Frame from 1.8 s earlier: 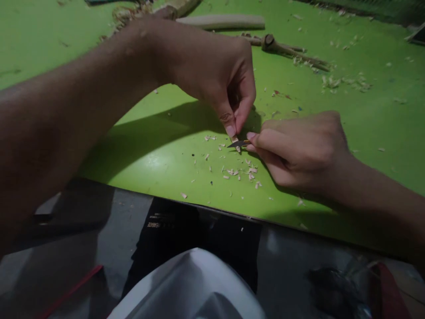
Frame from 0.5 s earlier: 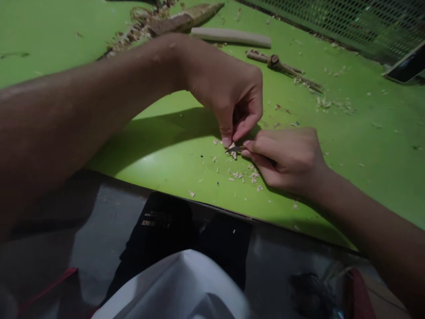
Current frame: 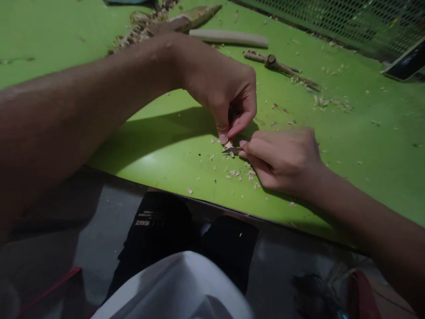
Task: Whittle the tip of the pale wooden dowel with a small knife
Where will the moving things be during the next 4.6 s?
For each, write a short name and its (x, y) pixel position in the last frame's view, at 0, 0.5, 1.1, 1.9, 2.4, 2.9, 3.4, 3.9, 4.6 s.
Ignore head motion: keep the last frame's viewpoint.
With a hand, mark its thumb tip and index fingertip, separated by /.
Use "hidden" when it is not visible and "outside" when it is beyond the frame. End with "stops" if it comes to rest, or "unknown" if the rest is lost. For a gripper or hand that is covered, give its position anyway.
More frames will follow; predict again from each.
small carving knife: (235, 150) (241, 158) (238, 146) (238, 147) (236, 147) (238, 154) (239, 155) (249, 146) (242, 158)
left hand: (234, 144)/(229, 141) (236, 143)/(230, 139) (230, 140)/(230, 140) (245, 146)/(230, 140) (243, 146)/(230, 140) (234, 142)/(228, 138) (234, 140)/(228, 138) (233, 146)/(235, 146) (239, 149)/(239, 150)
right hand: (245, 150)/(251, 161) (246, 157)/(255, 166) (242, 147)/(247, 157) (242, 147)/(247, 158) (243, 148)/(252, 162) (245, 153)/(256, 166) (251, 155)/(255, 165) (255, 147)/(254, 153) (246, 152)/(249, 158)

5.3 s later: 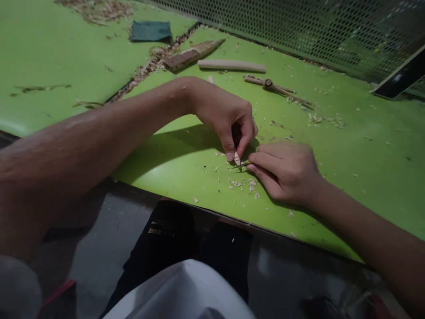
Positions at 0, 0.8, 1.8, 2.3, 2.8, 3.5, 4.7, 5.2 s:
left hand: (240, 165)/(239, 163) (244, 165)/(239, 161) (240, 163)/(239, 161) (237, 161)/(239, 161) (243, 162)/(238, 161) (243, 162)/(239, 159) (238, 158)/(240, 155) (234, 155)/(242, 159)
right hand: (248, 163)/(250, 169) (257, 164)/(259, 173) (254, 164)/(255, 171) (252, 166)/(255, 175) (250, 168)/(252, 173) (251, 167)/(252, 172) (249, 168)/(255, 176) (249, 167)/(251, 171)

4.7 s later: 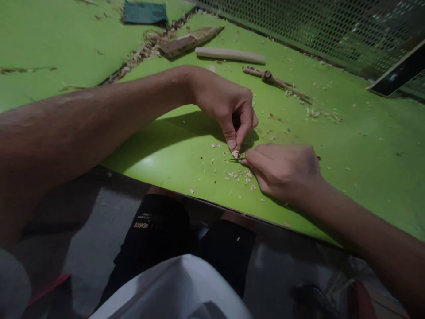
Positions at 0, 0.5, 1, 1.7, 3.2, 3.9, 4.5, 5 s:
pale wooden dowel with carved tip: (236, 153) (233, 152) (232, 149) (278, 99) hidden hidden hidden hidden
small carving knife: (241, 159) (237, 158) (237, 160) (342, 82) hidden hidden hidden hidden
left hand: (235, 150)/(237, 147) (231, 147)/(239, 151) (224, 140)/(234, 141) (278, 106)/(267, 109) unknown
right hand: (246, 159)/(252, 168) (246, 160)/(248, 163) (244, 160)/(245, 164) (352, 71)/(348, 118) unknown

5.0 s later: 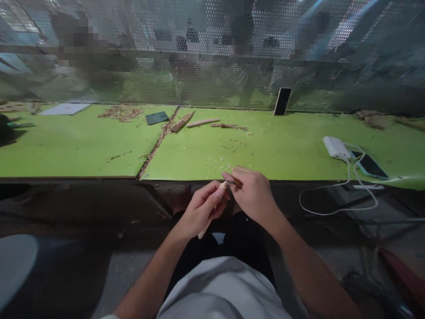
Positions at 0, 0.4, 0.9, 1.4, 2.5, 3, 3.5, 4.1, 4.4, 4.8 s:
pale wooden dowel with carved tip: (209, 221) (206, 228) (205, 231) (212, 193) (192, 236) (193, 244) (205, 200) (210, 219) (200, 247) (195, 261)
small carving knife: (236, 183) (229, 185) (226, 181) (236, 164) (220, 188) (219, 191) (217, 194) (238, 171) (237, 188) (222, 203)
left hand: (226, 186)/(226, 199) (223, 188)/(223, 202) (224, 186)/(220, 200) (217, 197)/(208, 213) (201, 193)/(199, 218) (204, 196)/(201, 219) (207, 203)/(198, 221) (215, 223)/(200, 243) (210, 214)/(230, 227) (212, 211)/(221, 229)
right hand: (225, 174)/(235, 190) (225, 173)/(229, 187) (223, 165)/(227, 179) (222, 154)/(224, 164) (213, 177)/(219, 191) (211, 182)/(217, 192) (210, 186)/(219, 199) (236, 167)/(236, 176) (224, 181)/(233, 198) (219, 185)/(227, 200)

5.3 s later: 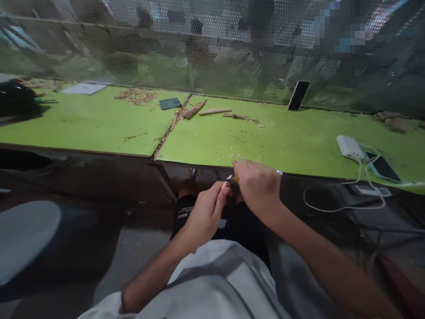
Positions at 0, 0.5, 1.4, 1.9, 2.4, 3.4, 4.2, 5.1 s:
pale wooden dowel with carved tip: (227, 182) (218, 221) (209, 227) (208, 226) (203, 202) (213, 123) (206, 129) (207, 129)
small carving knife: (236, 179) (235, 178) (233, 177) (229, 174) (254, 145) (262, 118) (270, 115) (263, 119)
left hand: (229, 186)/(229, 198) (237, 187)/(235, 202) (237, 181)/(231, 197) (235, 176)/(227, 193) (233, 166)/(229, 184) (242, 131)/(230, 133) (235, 132)/(233, 132) (234, 132)/(232, 132)

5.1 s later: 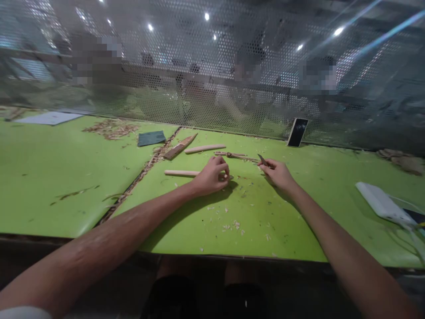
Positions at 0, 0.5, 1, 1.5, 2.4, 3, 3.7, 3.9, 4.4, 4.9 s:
pale wooden dowel with carved tip: (193, 175) (195, 171) (203, 172) (197, 181) (194, 184) stops
small carving knife: (264, 162) (264, 158) (250, 175) (246, 167) (238, 181) (237, 180) (237, 180) (238, 180) (237, 178) (250, 164)
left hand: (229, 179)/(226, 178) (228, 175)/(228, 175) (241, 168)/(242, 163) (233, 171)/(231, 174) (232, 179)/(227, 187) (230, 179)/(226, 185) (229, 178)/(227, 183) (229, 178)/(228, 183) (231, 179)/(228, 185) (230, 181)/(227, 185)
right hand: (255, 162)/(256, 167) (254, 160)/(257, 166) (239, 172)/(246, 185) (242, 168)/(245, 179) (237, 183)/(244, 195) (239, 185)/(247, 191) (238, 185)/(247, 194) (243, 187)/(245, 193) (236, 183)/(244, 190) (244, 167)/(249, 177)

